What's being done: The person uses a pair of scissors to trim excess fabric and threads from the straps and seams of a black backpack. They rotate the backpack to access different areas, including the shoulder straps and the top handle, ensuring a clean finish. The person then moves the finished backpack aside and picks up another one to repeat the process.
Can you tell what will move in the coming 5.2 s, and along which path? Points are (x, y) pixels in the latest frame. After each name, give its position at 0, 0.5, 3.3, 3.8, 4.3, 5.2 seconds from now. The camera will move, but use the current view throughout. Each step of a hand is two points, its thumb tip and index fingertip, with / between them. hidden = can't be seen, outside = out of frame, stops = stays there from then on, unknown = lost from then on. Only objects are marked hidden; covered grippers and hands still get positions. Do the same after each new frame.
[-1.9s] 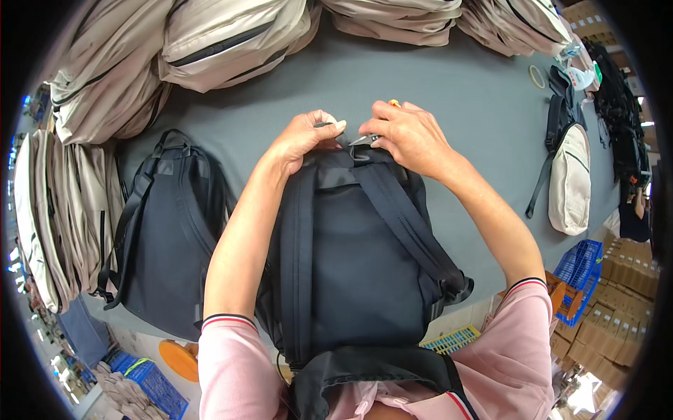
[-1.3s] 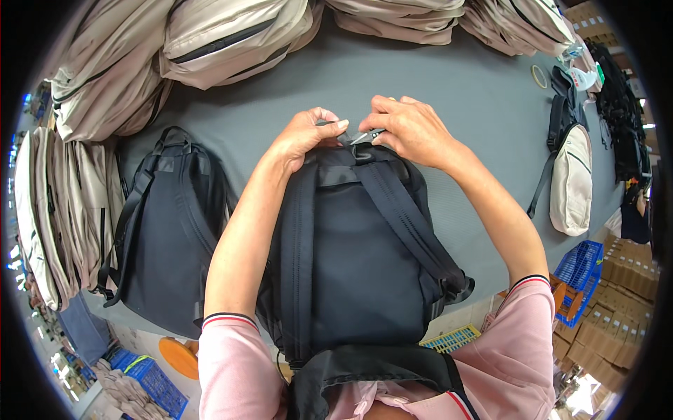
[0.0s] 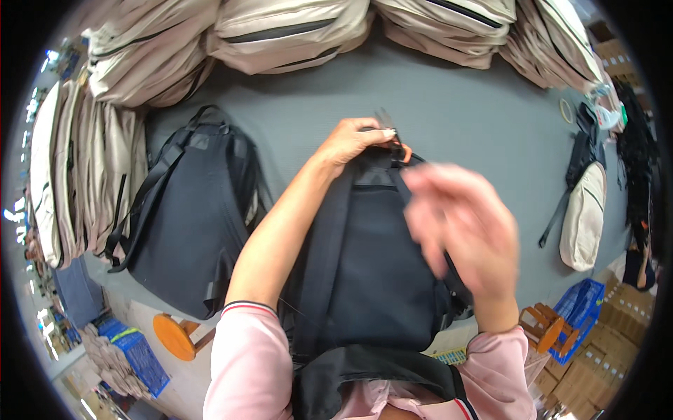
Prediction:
black backpack: (370, 260) (376, 259) (378, 256) stops
thread snips with orange cord: (393, 136) (399, 136) (388, 134) (402, 132) (396, 132) (442, 151)
left hand: (392, 132)/(389, 139) (400, 132)/(396, 139) (414, 127)/(411, 132) (402, 128)/(401, 135) (398, 131)/(398, 134) (386, 121)/(388, 130)
right hand: (436, 246)/(415, 179) outside unknown

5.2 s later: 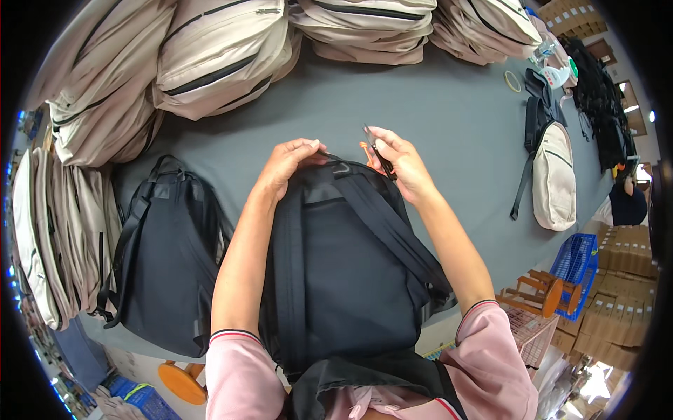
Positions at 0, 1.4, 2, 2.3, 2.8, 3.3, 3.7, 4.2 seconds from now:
black backpack: (345, 268) (339, 262) stops
thread snips with orange cord: (380, 154) (321, 140) (315, 137) (312, 146) (311, 158) (334, 149) (382, 187) (388, 202)
left hand: (319, 141)/(325, 149) (287, 167)/(288, 147) (301, 168)/(291, 165) (299, 170)/(306, 169) (301, 168)/(305, 166) (285, 165)/(290, 150) (289, 181)/(274, 163) (354, 202)/(349, 160)
right hand: (372, 144)/(366, 136) (316, 148)/(322, 138) (320, 139)/(323, 136) (316, 154)/(312, 139) (321, 159)/(312, 151) (340, 152)/(336, 141) (367, 194)/(374, 187) (367, 217)/(364, 188)

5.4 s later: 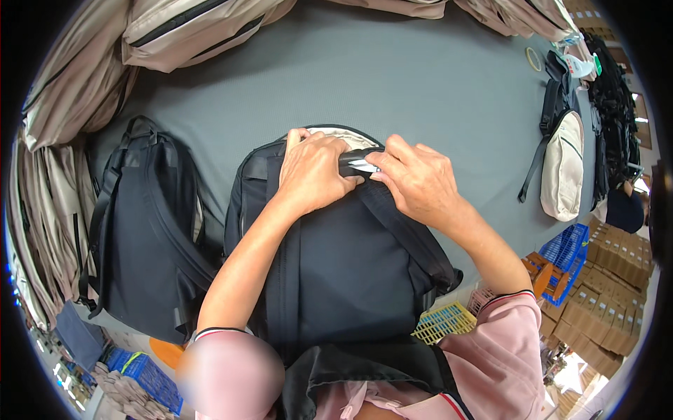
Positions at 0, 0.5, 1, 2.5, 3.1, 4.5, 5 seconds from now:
thread snips with orange cord: (370, 166) (374, 165) (380, 162) (367, 152) (374, 144) (296, 128) (304, 142)
left hand: (355, 181)/(344, 155) (356, 180)/(341, 152) (357, 179)/(343, 151) (331, 136)/(329, 132) (265, 153)/(240, 138) (282, 173)/(254, 150) (287, 182)/(270, 179)
right hand: (383, 173)/(381, 160) (380, 173)/(382, 160) (382, 165)/(381, 155) (375, 158)/(376, 149) (364, 145)/(366, 140) (289, 138)/(294, 124) (300, 146)/(307, 141)

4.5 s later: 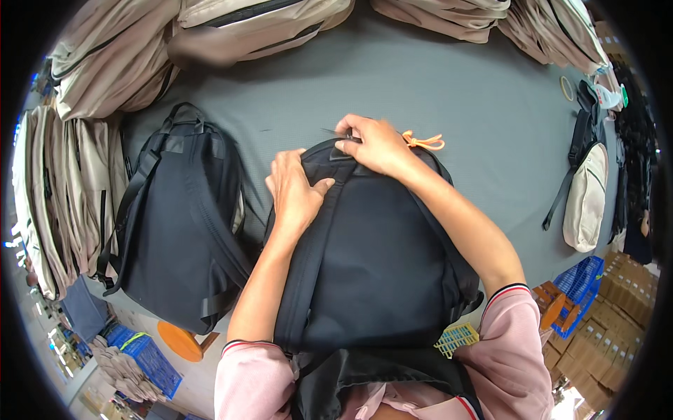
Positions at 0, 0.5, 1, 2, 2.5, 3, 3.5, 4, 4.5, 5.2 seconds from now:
thread snips with orange cord: (346, 136) (354, 152) (354, 161) (349, 166) (347, 166) (354, 163) (337, 152) (347, 131) (372, 153) (391, 212)
left hand: (327, 179)/(302, 153) (333, 189)/(316, 183) (331, 194)/(320, 186) (330, 194)/(324, 188) (330, 195)/(325, 189) (331, 194)/(325, 188) (332, 193)/(324, 185) (336, 189)/(320, 181) (343, 167)/(328, 145) (353, 174)/(341, 165)
right hand: (339, 146)/(344, 132) (351, 155)/(357, 151) (353, 165)/(361, 160) (353, 171)/(364, 164) (348, 175)/(360, 165) (355, 172)/(358, 159) (334, 163)/(334, 152) (342, 137)/(346, 126) (376, 155)/(380, 147) (392, 207)/(393, 201)

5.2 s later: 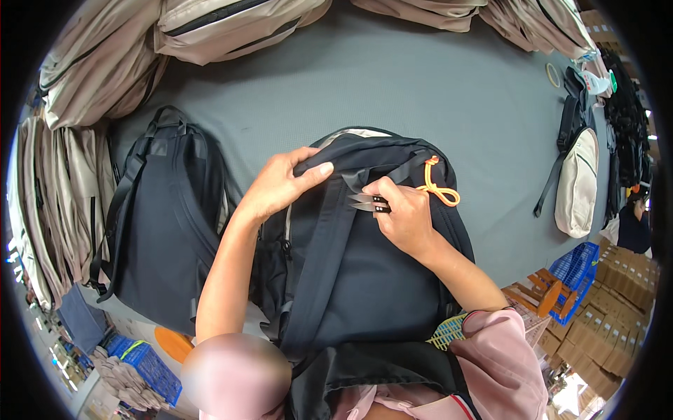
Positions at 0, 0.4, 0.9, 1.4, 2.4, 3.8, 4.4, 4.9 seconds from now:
black backpack: (360, 248) (365, 250) (366, 252) (364, 251) (383, 270) (376, 266) (378, 255) (381, 246)
thread snips with orange cord: (373, 204) (378, 224) (378, 220) (382, 177) (401, 203) (401, 234) (399, 235) (482, 244)
left hand: (332, 167)/(321, 159) (327, 166)/(333, 166) (333, 183)/(336, 161) (338, 178)/(331, 167) (360, 209)/(352, 200) (355, 246)/(356, 185) (340, 196)/(312, 141) (303, 294)/(316, 272)
right hand: (375, 199)/(374, 192) (373, 211)/(376, 208) (376, 211)/(375, 207) (368, 181)/(367, 160) (405, 205)/(425, 192) (402, 236)/(404, 227) (386, 209)/(394, 207) (469, 246)/(477, 241)

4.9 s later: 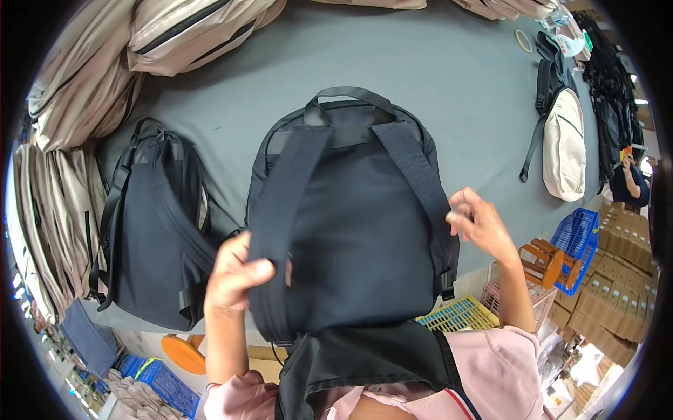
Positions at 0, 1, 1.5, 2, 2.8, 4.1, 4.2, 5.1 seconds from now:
black backpack: (349, 218) (343, 212) (349, 217) (352, 245) (360, 286) (342, 297) (341, 296) (338, 293)
thread snips with orange cord: (463, 211) (441, 131) (337, 198) (323, 191) (379, 338) (361, 326) (376, 332) (349, 314)
left hand: (267, 267)/(283, 247) (252, 92)/(262, 104) (284, 82)/(299, 84) (345, 275)/(322, 257) (347, 300)/(329, 286) (325, 334)/(325, 306) (291, 326)/(287, 305) (291, 330)/(316, 328)
right hand: (448, 214)/(457, 208) (417, 118)/(430, 108) (317, 205)/(344, 184) (307, 206)/(313, 200) (354, 349)/(363, 349) (359, 325)/(367, 325) (364, 330)/(373, 327) (332, 331)/(331, 300)

